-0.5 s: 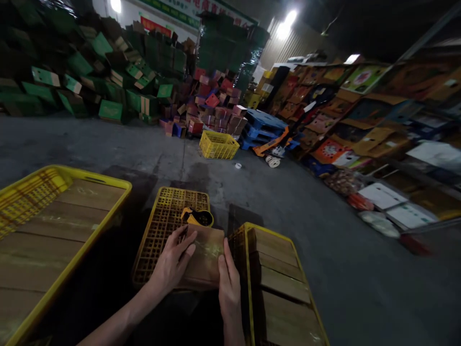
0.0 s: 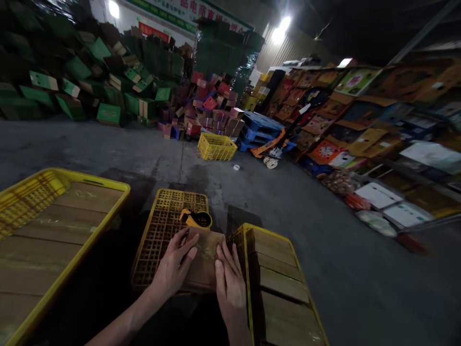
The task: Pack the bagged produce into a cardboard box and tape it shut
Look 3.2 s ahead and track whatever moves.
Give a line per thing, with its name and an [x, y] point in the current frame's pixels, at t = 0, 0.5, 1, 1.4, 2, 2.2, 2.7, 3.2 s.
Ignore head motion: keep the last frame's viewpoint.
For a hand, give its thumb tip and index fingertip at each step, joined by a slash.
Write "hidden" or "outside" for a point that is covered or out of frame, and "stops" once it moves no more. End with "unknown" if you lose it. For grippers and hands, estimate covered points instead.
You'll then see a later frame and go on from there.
taped brown cardboard box: [202, 260] [203, 260] [206, 262] [210, 269] [184, 241] [172, 233] [165, 232] [129, 222]
left hand: [194, 249]/[198, 235] [193, 247]/[198, 234] [185, 267]/[190, 243] [190, 268]/[189, 255] [157, 238]/[159, 219] [174, 224]/[174, 208] [145, 220]/[140, 207] [109, 205]/[106, 197]
right hand: [218, 263]/[218, 245] [196, 271]/[197, 246] [200, 260]/[203, 236] [232, 268]/[234, 246] [195, 265]/[202, 249] [179, 260]/[188, 241] [180, 250]/[198, 240] [153, 248]/[167, 228]

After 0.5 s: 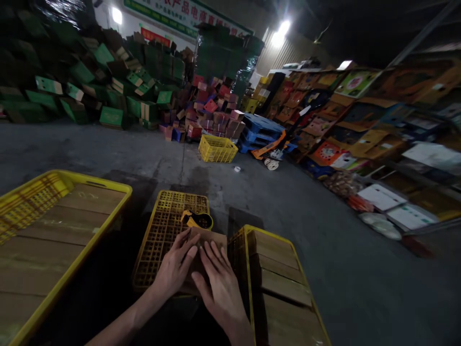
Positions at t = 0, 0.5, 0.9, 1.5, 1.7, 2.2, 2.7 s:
taped brown cardboard box: [204, 260] [207, 263] [211, 270] [185, 242] [173, 235] [166, 233] [131, 223]
left hand: [194, 248]/[199, 235] [186, 268]/[191, 245] [191, 270]/[190, 257] [158, 239]/[160, 220] [175, 226]/[175, 209] [146, 222]/[142, 208] [111, 207]/[109, 199]
right hand: [197, 273]/[198, 247] [201, 261]/[204, 237] [233, 269]/[235, 248] [196, 267]/[203, 251] [180, 262]/[189, 242] [181, 252]/[199, 242] [154, 249]/[168, 229]

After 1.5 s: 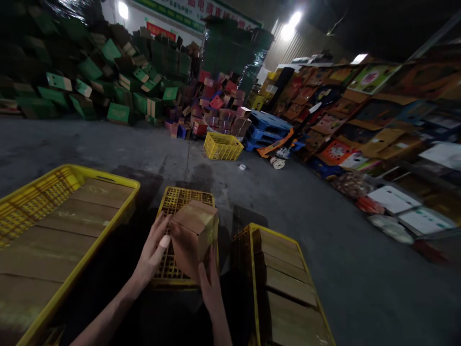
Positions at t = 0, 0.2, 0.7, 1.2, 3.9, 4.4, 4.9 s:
taped brown cardboard box: [194, 237] [182, 230] [177, 229] [148, 218] [95, 184] stops
untaped brown cardboard box: [295, 321] [295, 321] [295, 321] [295, 321] [295, 321] outside outside
left hand: [168, 233]/[169, 215] [183, 221]/[184, 205] [154, 217]/[150, 203] [122, 201]/[119, 193] [168, 233]/[166, 220] [280, 324]/[265, 311] unknown
right hand: [203, 261]/[210, 247] [188, 256]/[196, 238] [188, 247]/[205, 238] [163, 243]/[175, 225] [227, 258]/[226, 251] outside/[323, 345] outside

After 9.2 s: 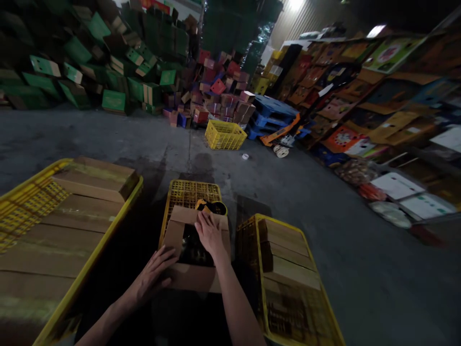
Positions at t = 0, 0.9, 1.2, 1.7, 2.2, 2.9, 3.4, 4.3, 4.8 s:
dark bagged produce: [193, 248] [193, 248] [193, 248] [193, 248] [193, 248] [194, 255] [198, 256] [201, 259] [197, 255]
left hand: [169, 275]/[177, 257] [173, 246]/[173, 244] [162, 240]/[164, 234] [185, 236]/[186, 219] [183, 237]/[183, 219] [185, 247]/[186, 234] [183, 242]/[187, 231] [199, 241]/[202, 223] [182, 230]/[191, 221]
right hand: [198, 224]/[199, 214] [198, 221]/[196, 221] [197, 221]/[196, 219] [197, 227]/[198, 216] [241, 242]/[233, 230] [192, 259]/[198, 233] [217, 251]/[215, 251] [217, 253]/[213, 237] [200, 251]/[195, 249]

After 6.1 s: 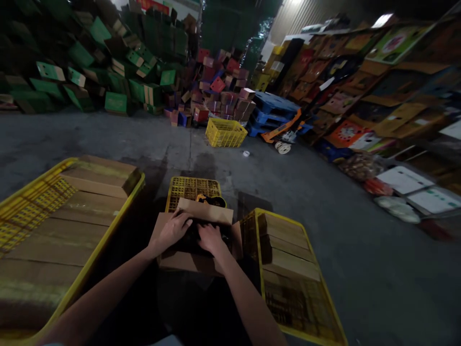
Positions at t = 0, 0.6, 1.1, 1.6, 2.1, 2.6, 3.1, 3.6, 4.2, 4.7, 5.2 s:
dark bagged produce: [196, 237] [201, 236] [213, 237] [200, 235] [201, 238] stops
left hand: [188, 221]/[194, 217] [185, 220]/[193, 208] [185, 220]/[193, 207] [184, 220]/[192, 207] [185, 220]/[193, 208] [185, 220]/[193, 208] [194, 236]/[203, 228] [186, 225]/[194, 220] [195, 235]/[200, 227] [188, 226]/[196, 222] [188, 225]/[197, 219]
right hand: [199, 239]/[198, 229] [212, 230]/[210, 232] [188, 236]/[186, 231] [206, 239]/[203, 226] [221, 238]/[215, 235] [209, 238]/[202, 232] [203, 244]/[202, 238] [216, 234]/[210, 232] unknown

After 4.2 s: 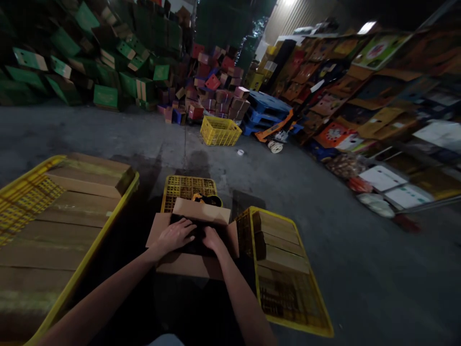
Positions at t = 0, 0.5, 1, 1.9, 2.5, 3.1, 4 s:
dark bagged produce: [197, 239] [196, 238] [199, 239] [202, 239] [200, 239] [194, 239] [185, 235]
left hand: [193, 235]/[197, 227] [185, 226]/[194, 221] [185, 225]/[194, 219] [190, 228]/[193, 224] [188, 231]/[195, 225] [186, 223]/[194, 213] [181, 217]/[187, 207]

